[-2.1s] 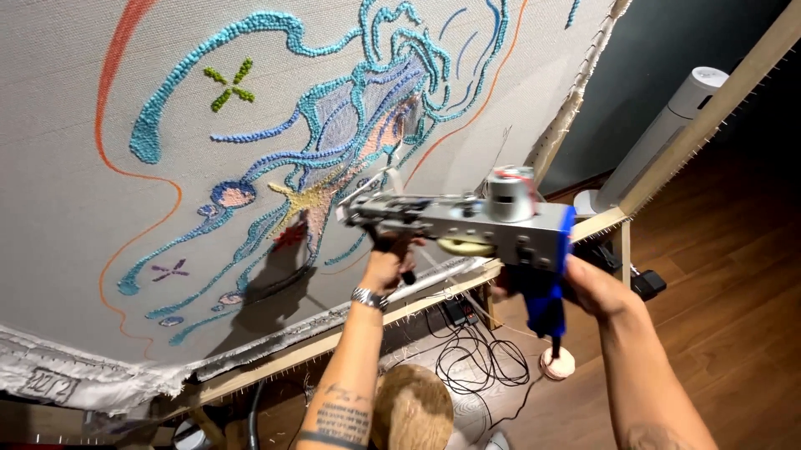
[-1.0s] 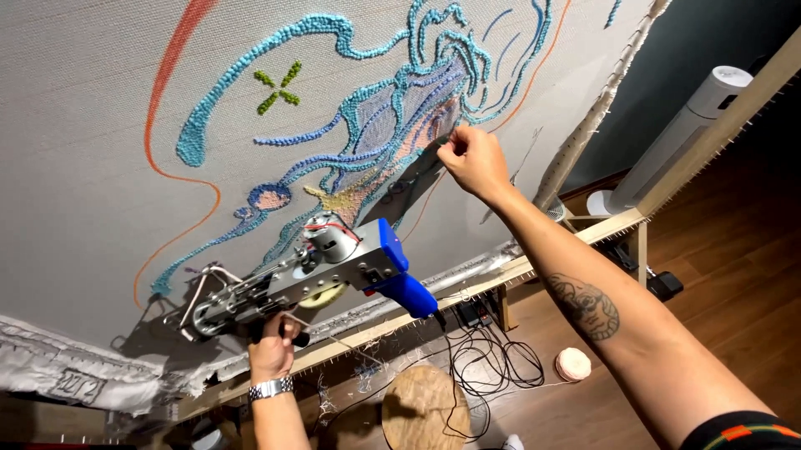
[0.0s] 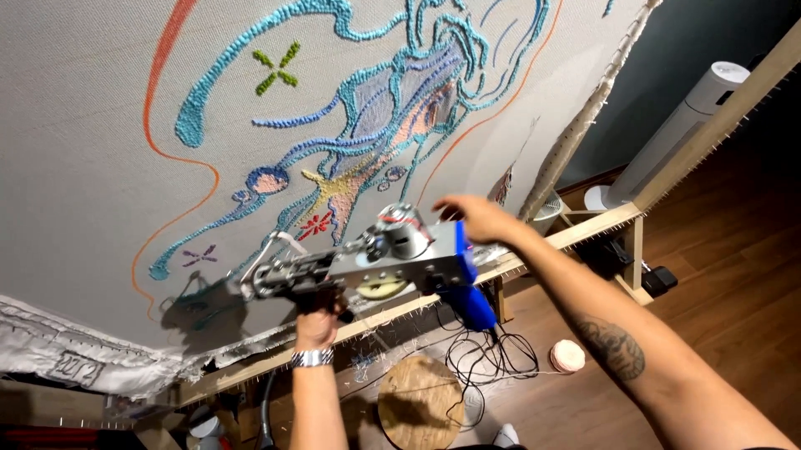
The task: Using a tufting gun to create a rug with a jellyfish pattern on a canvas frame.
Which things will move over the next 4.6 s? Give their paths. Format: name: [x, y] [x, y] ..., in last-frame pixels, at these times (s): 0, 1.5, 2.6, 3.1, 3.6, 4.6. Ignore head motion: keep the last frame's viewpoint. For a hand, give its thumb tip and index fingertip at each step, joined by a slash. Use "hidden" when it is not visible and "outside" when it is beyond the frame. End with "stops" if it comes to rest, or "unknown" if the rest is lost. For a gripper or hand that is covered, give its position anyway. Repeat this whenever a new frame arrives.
silver and blue tufting gun: [379, 266] [412, 260] [589, 222] [589, 218] [574, 189] [549, 190]
left hand: [331, 285]/[332, 280] [365, 264]/[364, 267] [497, 229]/[493, 242] [496, 229]/[491, 224] [491, 183]/[478, 180] [473, 181]/[461, 180]
right hand: [443, 235]/[432, 212] [668, 155]/[667, 146] [623, 264]/[629, 279] [632, 266]/[643, 275] [590, 239]/[603, 255] [559, 233]/[572, 252]

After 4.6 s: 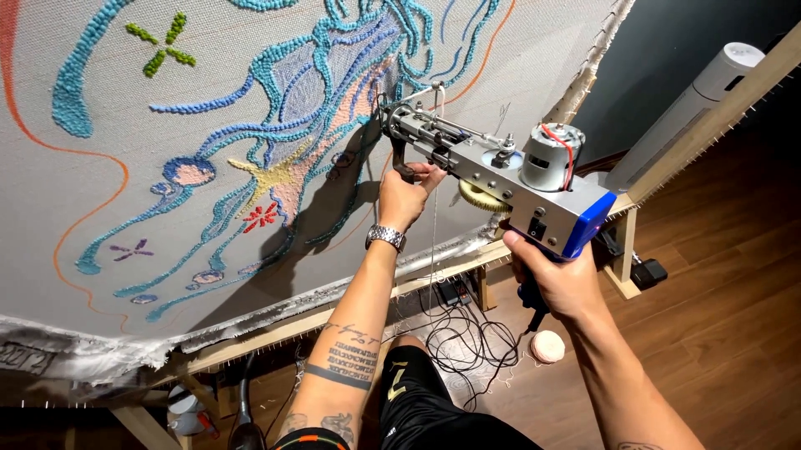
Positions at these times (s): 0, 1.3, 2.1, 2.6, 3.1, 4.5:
silver and blue tufting gun: [511, 185] [459, 202] [459, 200] [458, 198] [459, 197] [461, 190]
left hand: [439, 171]/[428, 170] [379, 155]/[349, 157] [360, 147]/[341, 148] [363, 142]/[339, 146] [361, 136]/[335, 147] [356, 120]/[328, 127]
right hand: [507, 235]/[520, 256] [456, 270]/[469, 246] [450, 263]/[453, 251] [449, 259]/[454, 261] [450, 257]/[453, 237] [455, 261]/[455, 245]

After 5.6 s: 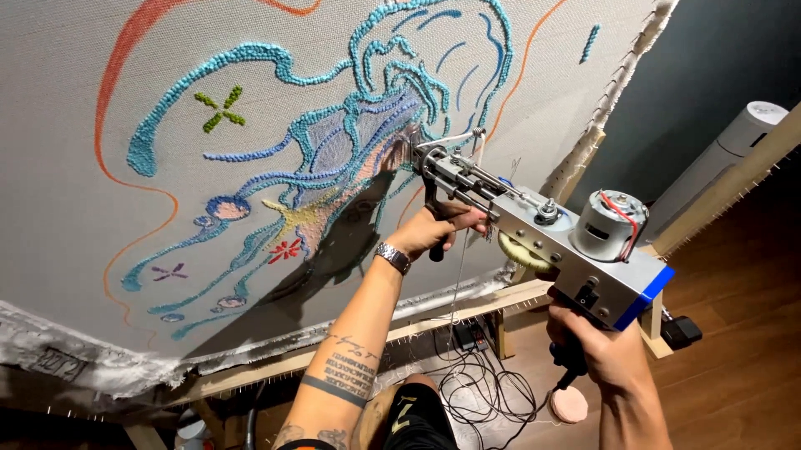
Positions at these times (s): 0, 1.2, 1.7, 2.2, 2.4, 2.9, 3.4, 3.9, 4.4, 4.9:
silver and blue tufting gun: [551, 244] [603, 253] [601, 258] [589, 257] [583, 256] [565, 242] [554, 237] [551, 242] [537, 235] [460, 231]
left hand: [477, 217]/[485, 221] [503, 225]/[511, 232] [496, 241]/[514, 243] [492, 237]/[505, 240] [487, 236]/[501, 240] [472, 233]/[487, 237] [462, 231]/[477, 235] [462, 241]/[475, 249] [470, 234]/[467, 240] [431, 210]/[432, 206]
right hand: [552, 309]/[558, 300] [607, 330]/[617, 353] [614, 335]/[611, 331] [605, 334]/[599, 324] [600, 332]/[600, 320] [579, 320]/[599, 319] [573, 311]/[563, 303] [563, 314]/[554, 305] [540, 307]/[549, 302] [482, 304]/[494, 290]

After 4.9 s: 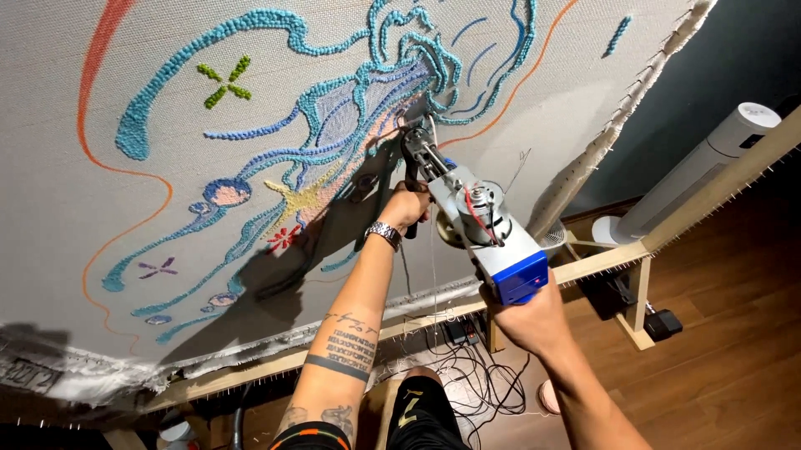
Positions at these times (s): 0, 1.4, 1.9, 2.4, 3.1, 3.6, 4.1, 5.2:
silver and blue tufting gun: [469, 219] [501, 218] [505, 219] [558, 220] [623, 226] [618, 236] [588, 234] [561, 229]
left hand: [436, 197]/[436, 192] [448, 180]/[447, 189] [428, 193]/[424, 184] [476, 194]/[483, 202] [509, 199]/[503, 204] [421, 150]/[409, 150] [425, 191]/[423, 191] [482, 222]/[484, 226]
right hand: [496, 293]/[509, 280] [498, 287]/[498, 273] [502, 289]/[501, 274] [567, 296]/[562, 277] [636, 315]/[637, 304] [629, 319]/[613, 293] [605, 320]/[591, 288] [579, 307]/[561, 285]

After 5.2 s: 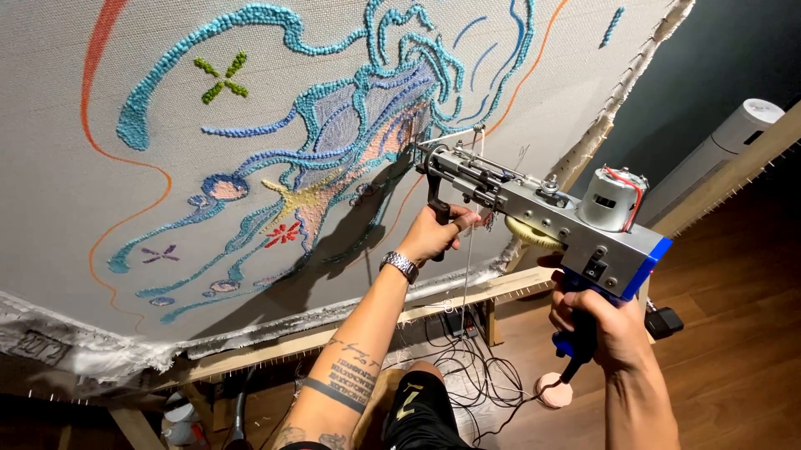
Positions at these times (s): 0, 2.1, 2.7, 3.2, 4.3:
silver and blue tufting gun: [551, 222] [502, 214] [510, 212] [524, 218] [563, 232]
left hand: [474, 216]/[476, 220] [447, 185]/[442, 187] [445, 181]/[448, 174] [470, 177]/[447, 186] [496, 216]/[491, 223]
right hand: [566, 298]/[549, 277] [502, 288]/[500, 288] [509, 284]/[508, 280] [530, 295]/[534, 281] [580, 313]/[564, 275]

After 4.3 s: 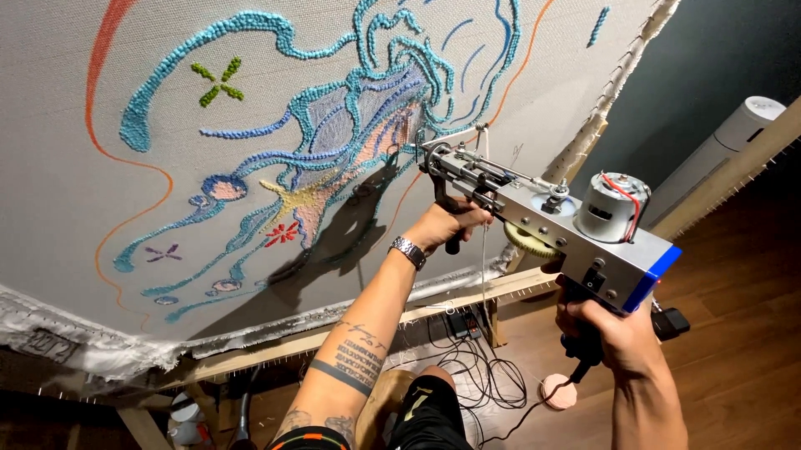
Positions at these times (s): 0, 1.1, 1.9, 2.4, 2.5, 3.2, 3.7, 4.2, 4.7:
silver and blue tufting gun: [554, 229] [511, 207] [481, 217] [489, 214] [489, 214] [494, 208] [520, 216] [587, 234] [581, 237]
left hand: [489, 214]/[486, 221] [464, 203]/[459, 200] [440, 191]/[437, 197] [440, 184]/[432, 189] [441, 183]/[422, 188] [444, 175]/[443, 184] [463, 189]/[463, 195] [507, 202]/[511, 207] [501, 222]/[500, 226]
right hand: [570, 308]/[555, 271] [513, 278]/[515, 274] [478, 289]/[481, 276] [483, 288]/[480, 282] [483, 287]/[479, 283] [487, 282]/[484, 276] [524, 297]/[524, 280] [600, 317]/[581, 289] [600, 320]/[581, 280]

